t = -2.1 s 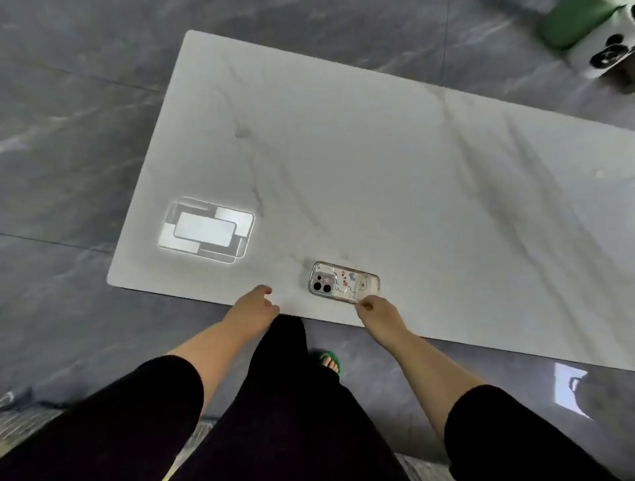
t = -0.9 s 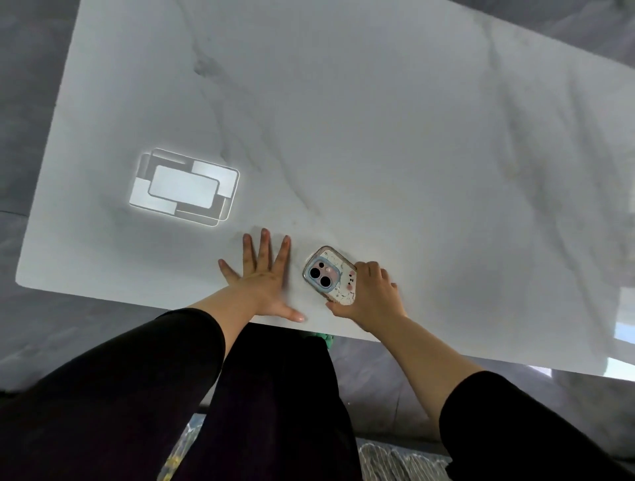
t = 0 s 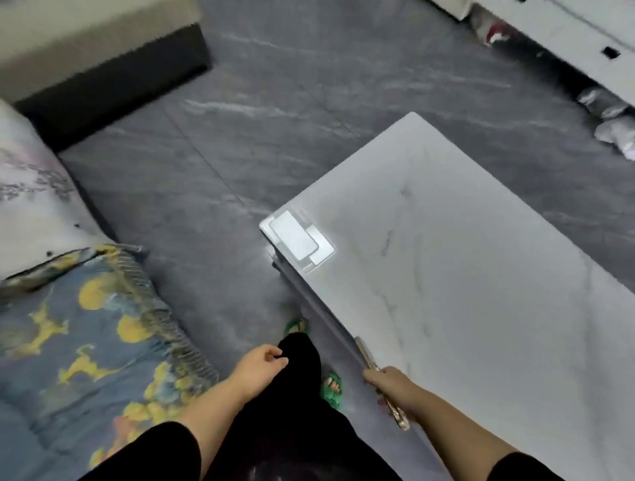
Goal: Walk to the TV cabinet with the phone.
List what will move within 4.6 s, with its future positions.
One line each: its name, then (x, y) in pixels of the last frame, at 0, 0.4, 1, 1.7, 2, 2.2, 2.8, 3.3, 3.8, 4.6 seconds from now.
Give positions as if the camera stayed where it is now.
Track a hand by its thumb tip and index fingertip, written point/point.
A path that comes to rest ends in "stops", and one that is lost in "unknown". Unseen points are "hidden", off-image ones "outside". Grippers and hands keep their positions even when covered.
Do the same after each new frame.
phone in cartoon case: (382, 384) (251, 298) (237, 211) (251, 78) (277, 60) (293, 68) (408, 29) (483, 35) (572, 31) outside
left hand: (288, 361)/(283, 357) (143, 360)/(152, 360) (104, 185)/(113, 190) (160, 37)/(163, 47) outside/(211, 2) outside outside outside outside outside
right hand: (363, 379)/(376, 387) (233, 307)/(248, 312) (224, 208)/(230, 219) (244, 72)/(243, 77) (276, 52)/(271, 57) (292, 59)/(289, 66) (406, 21)/(404, 23) (483, 26)/(479, 33) (573, 21)/(568, 28) outside

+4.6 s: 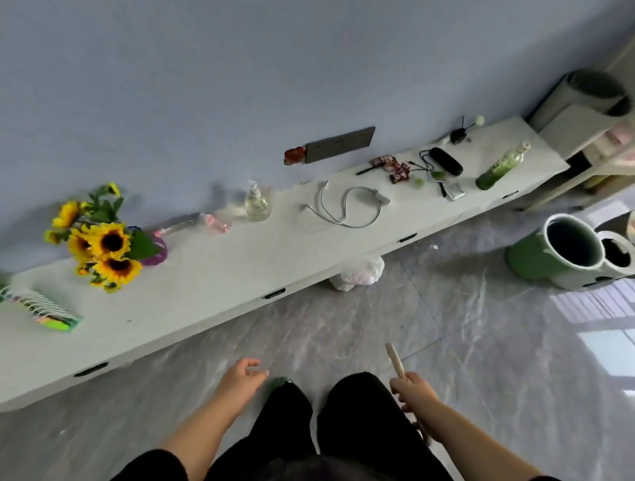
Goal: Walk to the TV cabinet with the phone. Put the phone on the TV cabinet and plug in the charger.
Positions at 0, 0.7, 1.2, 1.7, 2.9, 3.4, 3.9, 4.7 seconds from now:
phone in cartoon case: (408, 392) (374, 224) (350, 233) (337, 235) stops
white charger adapter: (382, 198) (382, 198) (382, 198) (382, 198) (370, 193) (324, 162) (323, 153) (321, 153)
left hand: (267, 373)/(261, 366) (312, 249)/(305, 252) (325, 244)/(298, 221) (335, 250)/(300, 227) (331, 226)/(296, 226) (314, 215)/(282, 217) (314, 212)/(282, 214) (316, 210)/(277, 212)
right hand: (393, 387)/(393, 388) (367, 222)/(369, 226) (351, 239)/(346, 226) (336, 251)/(335, 227) (365, 198)/(371, 193) (321, 160)/(321, 170) (320, 152)/(320, 161) (321, 151)/(319, 158)

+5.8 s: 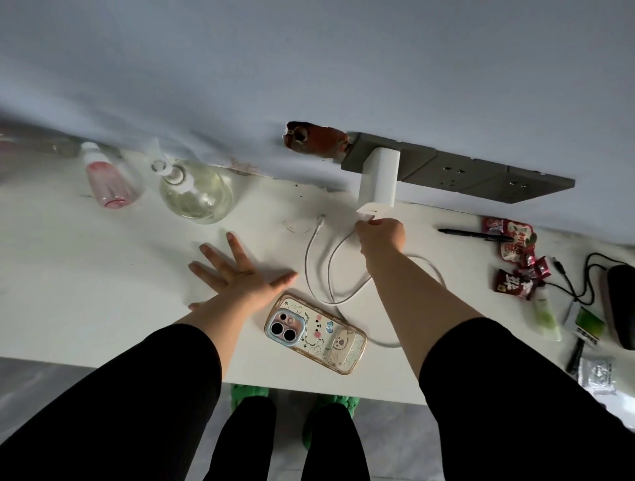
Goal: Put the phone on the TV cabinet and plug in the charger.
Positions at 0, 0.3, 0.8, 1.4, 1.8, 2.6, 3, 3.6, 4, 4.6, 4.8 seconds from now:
white charging cable: (350, 295) (352, 300) (358, 315) (353, 336) (354, 336) (354, 335) (354, 334) (354, 332) (370, 292) (403, 309) (407, 312)
left hand: (304, 271)/(226, 233) (304, 270)/(225, 232) (304, 273)/(227, 234) (303, 273)/(228, 234) (303, 274)/(229, 234) (303, 273)/(227, 234) (304, 273)/(229, 234) (302, 273)/(225, 234) (301, 274)/(230, 234) (332, 363)/(327, 287) (326, 381)/(343, 309)
right hand: (361, 229)/(361, 238) (363, 237)/(359, 238) (384, 240)/(383, 244) (357, 238)/(356, 247) (364, 236)/(362, 247) (361, 233)/(356, 240) (362, 227)/(359, 233) (396, 243)/(395, 244) (306, 283)/(314, 275) (375, 353)/(372, 360) (374, 352)/(373, 366)

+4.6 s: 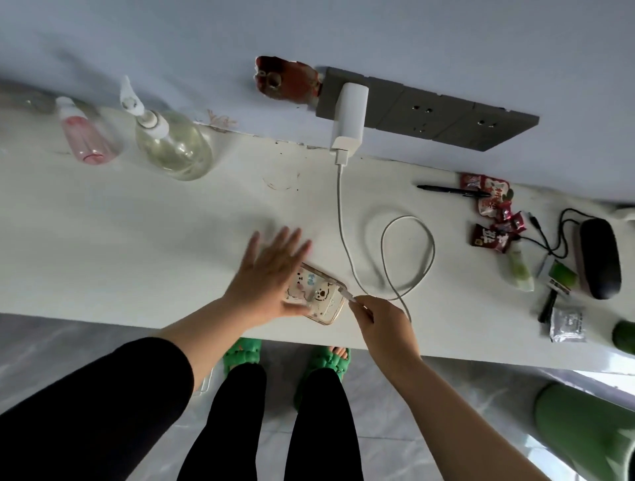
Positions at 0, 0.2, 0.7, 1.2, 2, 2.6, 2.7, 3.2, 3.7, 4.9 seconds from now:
phone in cartoon case: (301, 287) (299, 285) (280, 285) (184, 281) (191, 311) (213, 330) (212, 328) (211, 330) (224, 337) (236, 272)
white charging cable: (383, 262) (387, 264) (400, 257) (431, 248) (424, 262) (418, 271) (417, 269) (405, 264) (380, 229) (345, 223)
left hand: (313, 310)/(308, 239) (309, 330)/(325, 263) (311, 326)/(295, 257) (257, 400)/(228, 194) (264, 429)/(242, 226) (291, 447)/(265, 252) (293, 445)/(267, 253) (280, 436)/(263, 258) (283, 448)/(281, 275) (170, 234)/(194, 257)
right hand: (354, 300)/(352, 309) (353, 298)/(354, 314) (375, 300)/(368, 311) (484, 346)/(443, 334) (422, 376)/(402, 365) (414, 380)/(396, 362) (401, 378)/(390, 365) (378, 360)/(375, 362) (268, 453)/(253, 261) (265, 238)/(270, 259)

